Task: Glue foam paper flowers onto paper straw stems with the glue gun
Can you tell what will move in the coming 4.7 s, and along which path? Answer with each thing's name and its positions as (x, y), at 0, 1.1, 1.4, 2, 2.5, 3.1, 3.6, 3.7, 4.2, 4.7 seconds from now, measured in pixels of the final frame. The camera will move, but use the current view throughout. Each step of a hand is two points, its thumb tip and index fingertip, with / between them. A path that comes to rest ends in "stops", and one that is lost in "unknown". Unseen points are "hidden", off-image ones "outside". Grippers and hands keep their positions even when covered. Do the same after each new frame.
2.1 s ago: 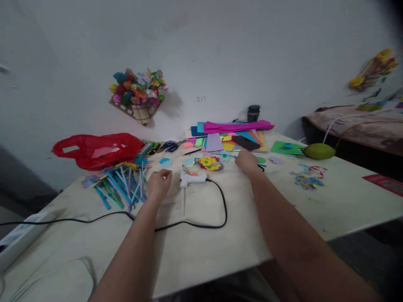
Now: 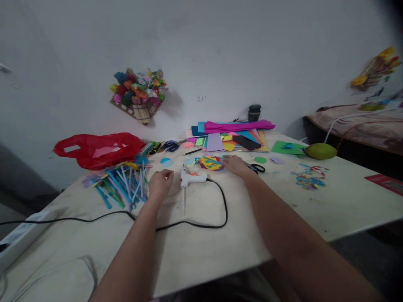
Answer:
blue paper straw: (215, 161) (209, 163) (210, 163) (212, 164) (222, 163) (195, 181) (191, 185) (187, 187) (171, 198) (174, 207)
left hand: (172, 173)/(172, 173) (173, 174)/(173, 173) (173, 173)/(173, 174) (174, 174)/(173, 174) (174, 172)/(175, 173) (177, 166)/(184, 168) (178, 169)/(181, 169) (177, 168)/(179, 171) (182, 172)/(183, 174) (190, 179)/(189, 182)
right hand: (222, 162)/(220, 161) (217, 162)/(213, 158) (222, 164)/(220, 161) (226, 162)/(226, 159) (216, 154)/(215, 156) (187, 172)/(190, 176) (182, 175)/(181, 180) (181, 177)/(181, 183) (191, 164)/(187, 171) (189, 167)/(194, 172)

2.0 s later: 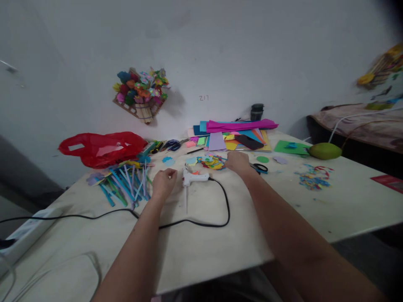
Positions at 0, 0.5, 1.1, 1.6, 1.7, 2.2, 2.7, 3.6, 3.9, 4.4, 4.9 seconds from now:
blue paper straw: (214, 164) (224, 162) (197, 180) (193, 184) (189, 186) (173, 197) (177, 206) (181, 210) (184, 211) (187, 212) (188, 214)
left hand: (176, 173)/(175, 173) (177, 170)/(177, 172) (179, 165)/(186, 166) (181, 168)/(183, 168) (180, 167)/(181, 169) (184, 171)/(185, 173) (192, 178)/(191, 181) (193, 175)/(194, 176) (194, 177)/(193, 176) (194, 175)/(194, 176) (194, 176)/(192, 179)
right hand: (228, 161)/(228, 158) (218, 153)/(217, 156) (189, 171)/(192, 175) (184, 174)/(184, 179) (183, 175)/(183, 181) (194, 163)/(190, 170) (192, 165)/(196, 171) (191, 168)/(195, 172) stops

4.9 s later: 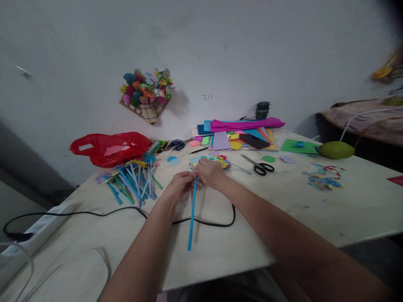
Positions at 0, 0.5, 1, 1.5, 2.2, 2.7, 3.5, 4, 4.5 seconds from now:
blue paper straw: (193, 213) (184, 198) (175, 196) (174, 194) (177, 196) stops
white hot glue gun: (195, 179) (195, 179) (195, 177) (197, 174) (211, 156) stops
left hand: (198, 175)/(197, 178) (189, 170)/(189, 171) (183, 165)/(184, 167) (179, 164)/(180, 166) (187, 169)/(187, 169) stops
right hand: (196, 170)/(198, 172) (202, 167)/(201, 164) (203, 182)/(196, 170) (202, 177)/(201, 170) (207, 160)/(211, 163) (209, 162)/(210, 167) (206, 163)/(211, 169) stops

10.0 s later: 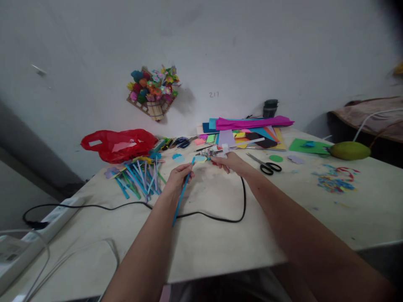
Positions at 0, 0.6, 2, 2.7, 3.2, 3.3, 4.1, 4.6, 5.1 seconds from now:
white hot glue gun: (219, 154) (220, 154) (204, 175) stops
yellow foam flower: hidden hidden hidden (223, 162) (223, 162) (221, 161) (208, 157) (202, 154) (201, 155)
right hand: (214, 159)/(220, 165) (214, 157)/(219, 164) (215, 160)/(213, 161) (229, 162)/(223, 160) (221, 166)/(223, 163) (223, 163)/(223, 163) (211, 156)/(213, 155) (209, 158)/(204, 157) (208, 157)/(203, 156)

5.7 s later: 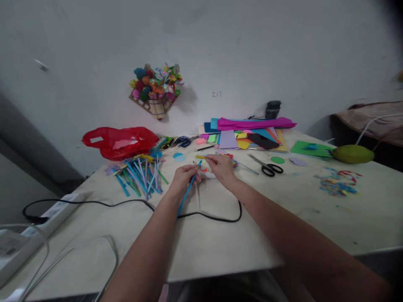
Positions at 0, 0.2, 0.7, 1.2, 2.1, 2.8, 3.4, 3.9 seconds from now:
right hand: (208, 159)/(204, 157) (206, 160)/(202, 159) (204, 163)/(200, 162) (205, 167)/(200, 157) (205, 169)/(198, 160) (204, 169)/(198, 161) (205, 171)/(198, 163) (207, 167)/(201, 155)

